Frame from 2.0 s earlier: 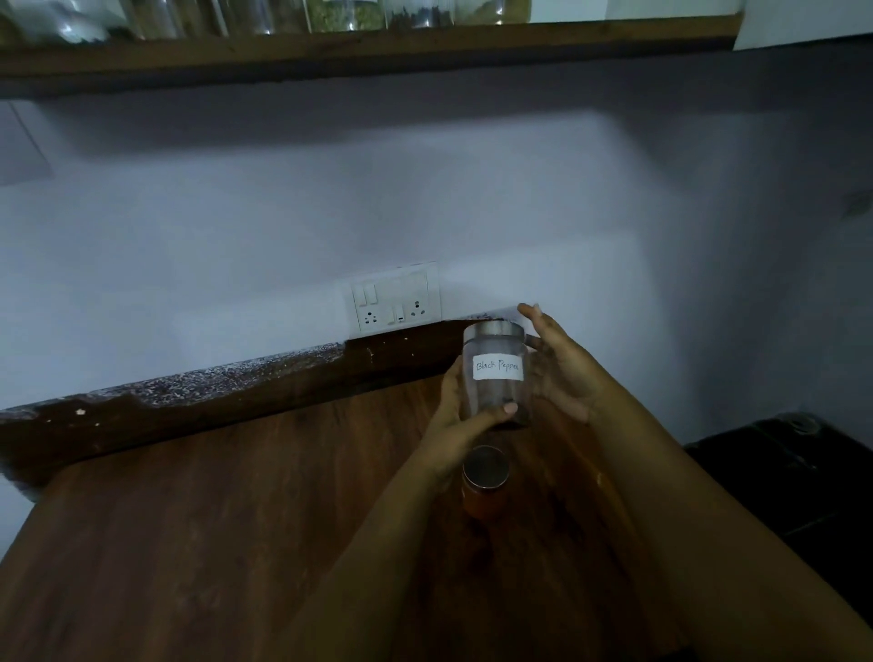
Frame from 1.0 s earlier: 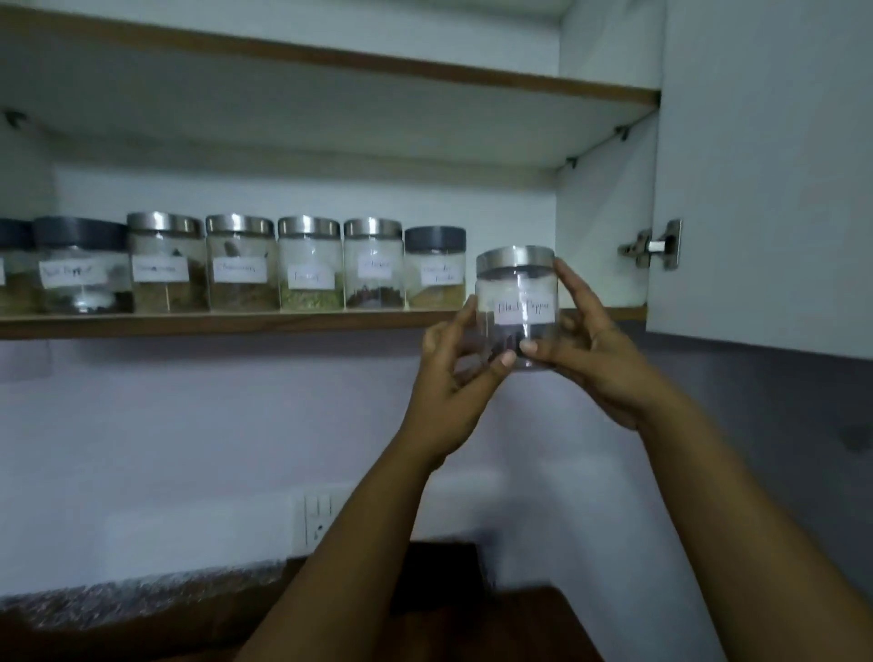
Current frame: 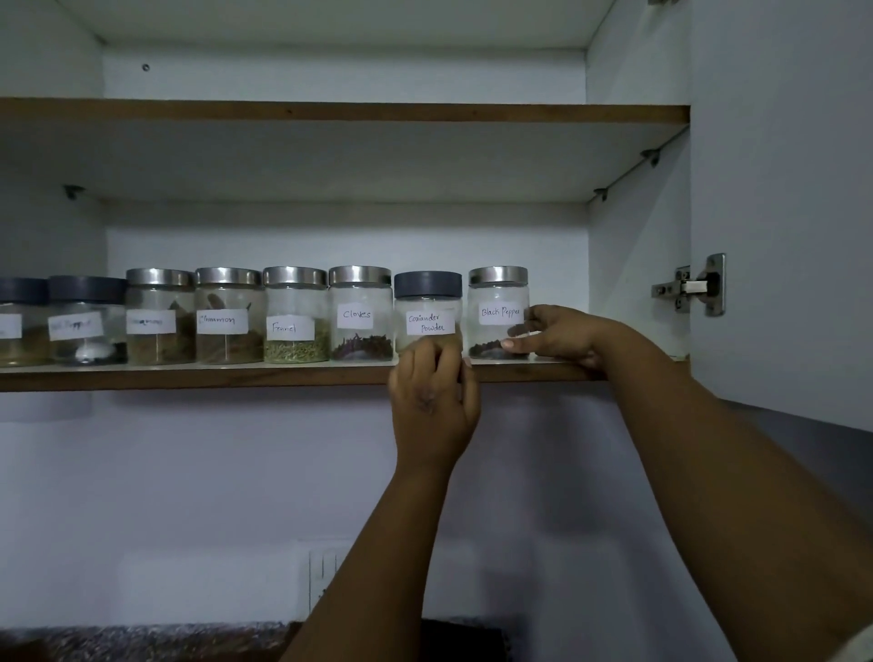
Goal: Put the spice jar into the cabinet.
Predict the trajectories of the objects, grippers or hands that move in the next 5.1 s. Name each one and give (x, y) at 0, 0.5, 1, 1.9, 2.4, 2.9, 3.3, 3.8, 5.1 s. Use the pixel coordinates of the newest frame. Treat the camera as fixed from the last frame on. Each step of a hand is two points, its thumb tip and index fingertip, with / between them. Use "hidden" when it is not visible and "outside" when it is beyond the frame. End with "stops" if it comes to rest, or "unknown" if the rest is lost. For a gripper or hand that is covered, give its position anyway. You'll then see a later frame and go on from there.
red chilli powder jar with steel lid: hidden hidden hidden outside outside outside outside outside (563, 310)
left hand: (455, 363)/(452, 368) (459, 365)/(453, 368) (471, 394)/(449, 371) outside outside outside outside outside/(331, 640) (553, 362)/(524, 356)
right hand: (499, 350)/(509, 326) (497, 356)/(504, 332) (509, 365)/(544, 352) outside outside outside outside/(307, 660) outside/(379, 620) (564, 354)/(604, 269)

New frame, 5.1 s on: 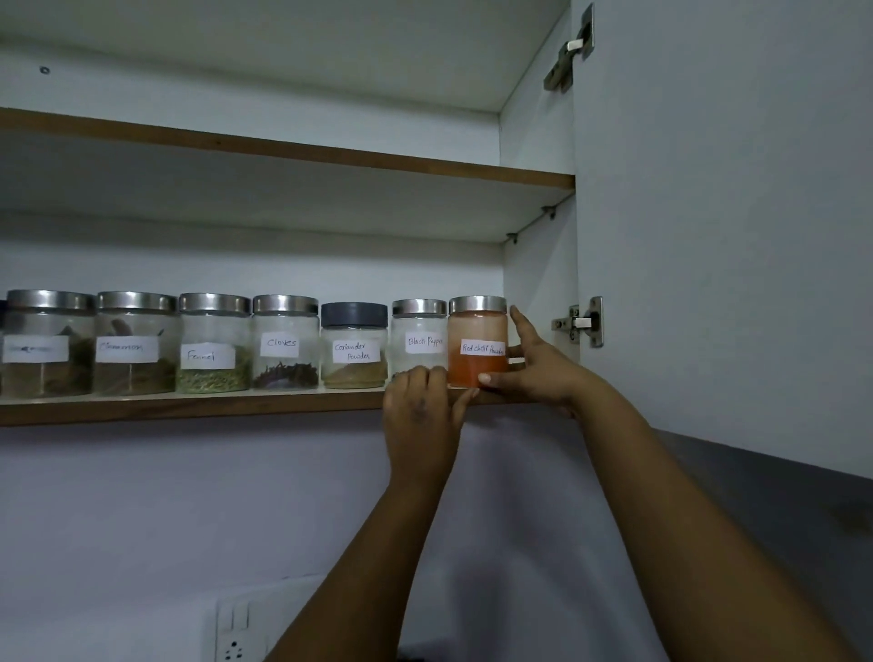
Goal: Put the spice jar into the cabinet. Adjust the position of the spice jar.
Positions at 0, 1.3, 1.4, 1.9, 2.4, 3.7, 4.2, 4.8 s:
pepper jar with dark lid and white lump inside: outside outside outside outside outside hidden hidden (35, 355)
left hand: (468, 387)/(443, 382) (461, 397)/(443, 388) (461, 403)/(444, 389) (334, 393)/(291, 338) outside unknown
right hand: (478, 380)/(512, 306) (480, 382)/(513, 347) (479, 384)/(515, 346) (464, 373)/(521, 330) outside/(15, 256) unknown

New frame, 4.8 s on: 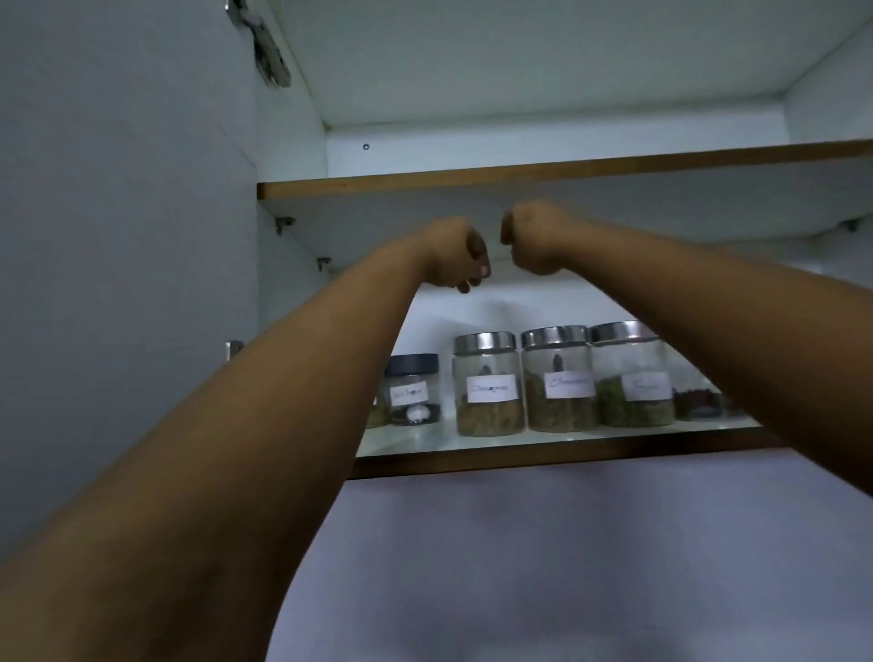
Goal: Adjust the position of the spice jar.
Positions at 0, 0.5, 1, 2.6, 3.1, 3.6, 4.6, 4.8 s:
cinnamon jar with steel lid: (488, 384) (496, 384) (476, 384) hidden (471, 381) stops
cinnamon jar with steel lid: (561, 378) (555, 380) (521, 381) (510, 380) (502, 369) stops
fennel jar with steel lid: (633, 375) (633, 375) (633, 375) (633, 375) (633, 375) (633, 375) (613, 378) (588, 376)
cloves jar with steel lid: (698, 396) (698, 396) (698, 396) (698, 396) (698, 396) (698, 396) (644, 374) (620, 372)
left hand: (482, 270)/(483, 274) (504, 339)/(499, 334) (484, 350)/(480, 345) unknown
right hand: (522, 247)/(510, 236) (546, 331)/(538, 334) (522, 346)/(519, 340) (520, 347)/(512, 336) (521, 346)/(509, 305) (654, 258)/(634, 260) (664, 324)/(659, 328) (636, 332)/(648, 335)

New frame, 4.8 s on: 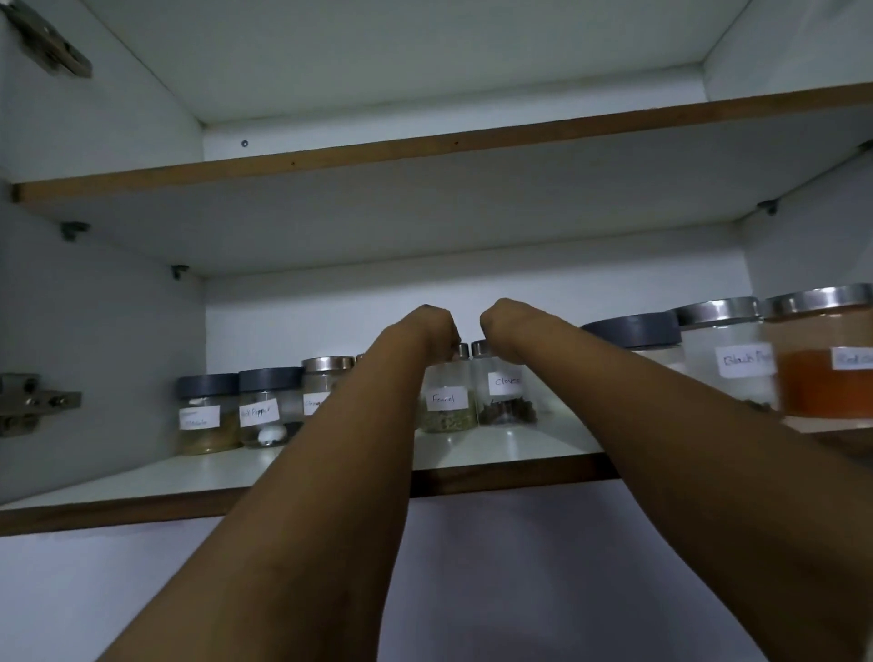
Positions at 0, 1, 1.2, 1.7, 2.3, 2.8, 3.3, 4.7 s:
black pepper jar with steel lid: (727, 352) (727, 352) (727, 352) (727, 352) (680, 368) (618, 372) (620, 373) (616, 367)
coriander powder jar with dark lid: (641, 344) (641, 344) (641, 344) (642, 376) (590, 378) (557, 378) stops
left hand: (453, 351)/(449, 348) (460, 332)/(447, 271) (491, 290)/(488, 225) (666, 295)/(632, 283) (607, 336)/(578, 332) (563, 357)/(551, 341) (575, 342)/(558, 343) (578, 320)/(558, 340)
right hand: (505, 337)/(511, 341) (487, 337)/(464, 286) (501, 264)/(492, 254) (699, 286)/(696, 276) (665, 305)/(642, 306) (608, 328)/(597, 330) (600, 322)/(608, 320) (595, 288)/(611, 281)

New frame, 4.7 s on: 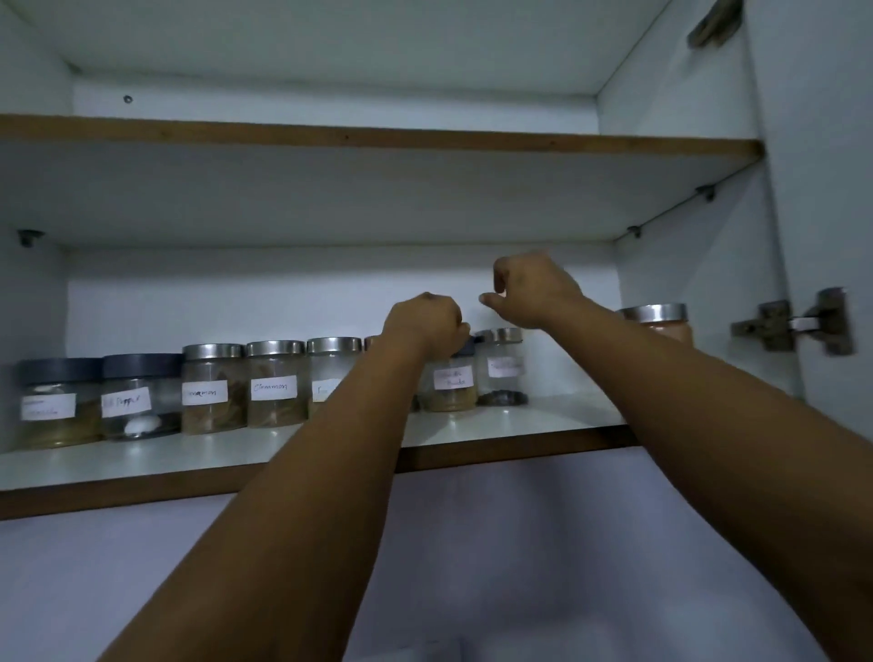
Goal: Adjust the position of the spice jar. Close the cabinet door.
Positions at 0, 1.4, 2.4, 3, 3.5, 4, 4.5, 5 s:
red chilli powder jar with steel lid: (660, 326) (574, 367) (590, 355) (590, 355) (590, 355) (590, 355) hidden hidden
wooden cabinet door with white inside: (823, 205) (823, 205) (823, 205) (823, 205) outside outside (631, 106) (649, 165)
left hand: (465, 319)/(445, 337) (587, 398)/(574, 426) (588, 399)/(580, 429) (751, 372)/(668, 320) unknown
right hand: (482, 290)/(498, 285) (550, 336)/(536, 319) (556, 346)/(556, 294) (826, 331)/(829, 218) unknown

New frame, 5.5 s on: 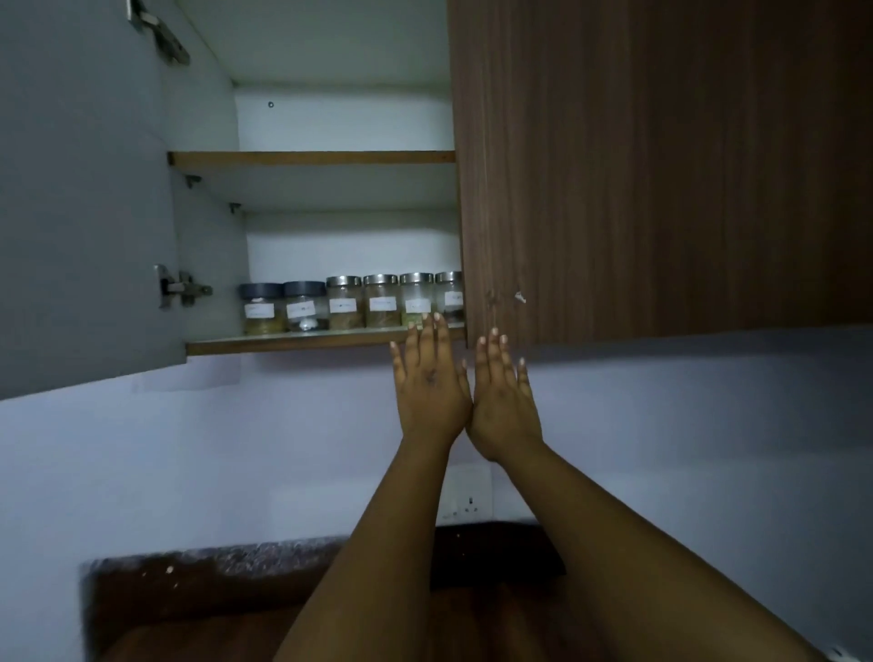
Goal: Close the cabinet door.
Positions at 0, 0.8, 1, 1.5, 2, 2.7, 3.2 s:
wooden cabinet door with white inside: (85, 191) (85, 191) outside (172, 71) (313, 148) (289, 165) (290, 160)
right hand: (468, 389)/(489, 336) outside outside outside (439, 352)/(452, 282) (457, 339)/(482, 294) (450, 314)/(469, 273)

